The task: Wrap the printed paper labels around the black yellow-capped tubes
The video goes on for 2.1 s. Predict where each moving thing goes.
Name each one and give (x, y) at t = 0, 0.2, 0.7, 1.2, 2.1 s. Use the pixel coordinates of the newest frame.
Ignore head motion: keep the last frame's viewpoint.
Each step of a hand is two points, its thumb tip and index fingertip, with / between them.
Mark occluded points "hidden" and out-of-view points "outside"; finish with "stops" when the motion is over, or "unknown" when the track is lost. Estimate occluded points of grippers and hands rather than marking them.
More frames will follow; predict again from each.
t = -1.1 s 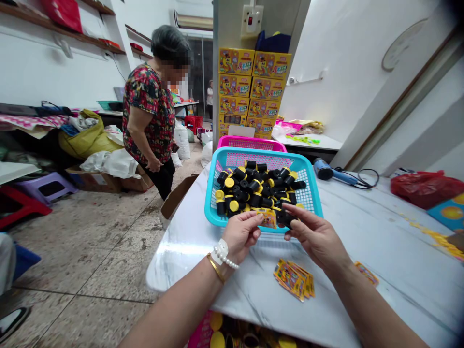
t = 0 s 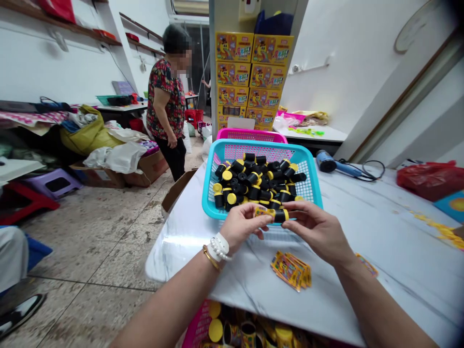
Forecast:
black tube with yellow cap: (281, 216) (270, 222) (272, 218) (275, 225) (272, 231)
yellow printed label sleeve: (264, 214) (265, 220) (268, 217) (272, 224) (270, 230)
left hand: (277, 218)/(270, 214) (282, 227)/(275, 220) (281, 223)/(279, 210) (274, 209)/(268, 219) (273, 208)/(274, 231)
right hand: (282, 223)/(281, 206) (276, 228)/(275, 219) (279, 222)/(279, 212) (275, 223)/(269, 213) (276, 238)/(274, 228)

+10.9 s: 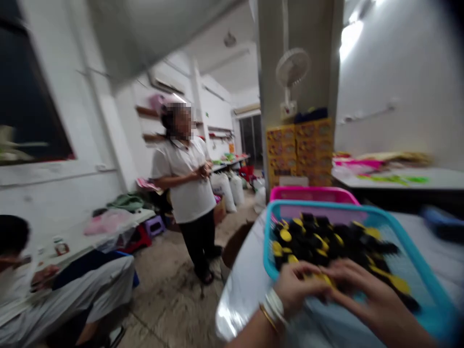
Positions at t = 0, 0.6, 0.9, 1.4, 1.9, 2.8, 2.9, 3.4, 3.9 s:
black tube with yellow cap: (325, 282) (327, 278) (328, 281) (336, 287) (335, 295) outside outside hidden hidden
yellow printed label sleeve: (319, 280) (321, 276) (322, 279) (331, 284) (330, 290) outside outside hidden hidden
left hand: (332, 285)/(331, 277) (340, 292)/(331, 276) (326, 273)/(328, 271) (327, 273)/(328, 287) (325, 272)/(329, 287) (318, 264)/(337, 282) (319, 264)/(336, 279) (349, 292)/(345, 298) (348, 294)/(344, 303)
right hand: (327, 287)/(326, 275) (335, 289)/(332, 276) (336, 290)/(333, 275) (341, 294)/(329, 271) (342, 299)/(339, 288) outside outside (413, 310)/(403, 304) (380, 290)/(368, 276)

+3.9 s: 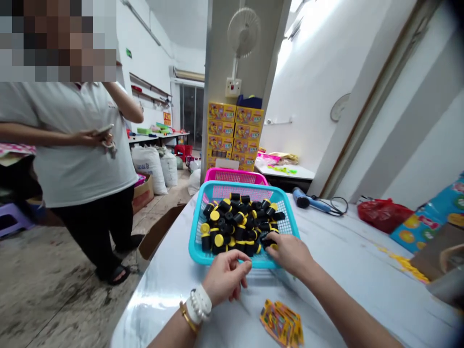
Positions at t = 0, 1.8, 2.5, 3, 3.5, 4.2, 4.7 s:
black tube with yellow cap: (269, 244) hidden hidden hidden hidden hidden (295, 289)
yellow printed label sleeve: hidden hidden hidden (263, 273) (257, 273) (257, 272) (253, 265)

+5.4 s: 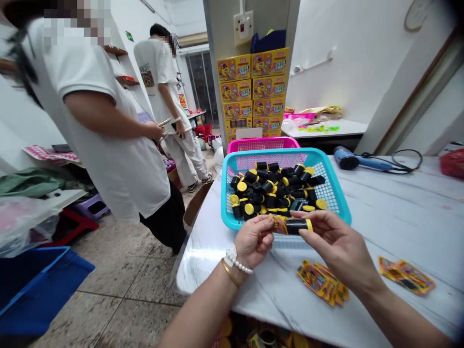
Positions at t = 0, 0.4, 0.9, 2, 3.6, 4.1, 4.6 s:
black tube with yellow cap: (299, 226) (297, 223) (279, 221) (283, 229) hidden hidden hidden
yellow printed label sleeve: (280, 225) (281, 222) (271, 220) (280, 228) hidden hidden hidden
left hand: (277, 219)/(273, 222) (278, 218)/(274, 223) (279, 218)/(277, 216) (283, 218)/(278, 224) (295, 237)/(287, 237) unknown
right hand: (300, 229)/(303, 220) (295, 229)/(301, 219) (283, 227)/(281, 213) (286, 227)/(283, 221) unknown

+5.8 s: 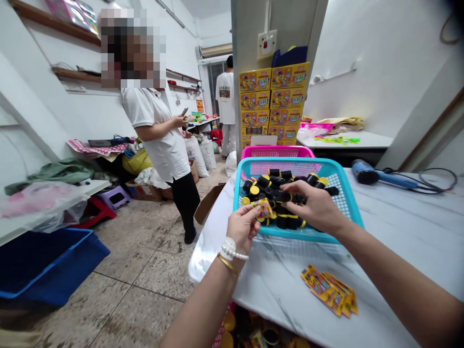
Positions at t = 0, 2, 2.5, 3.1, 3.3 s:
black tube with yellow cap: (297, 199) (292, 211) (297, 213) (304, 216) (299, 214)
yellow printed label sleeve: (262, 208) (287, 206) (290, 211) (298, 215) (295, 214)
left hand: (265, 204)/(258, 208) (293, 210)/(287, 215) (292, 209)/(291, 208) (300, 213)/(296, 213) (299, 211)/(293, 215)

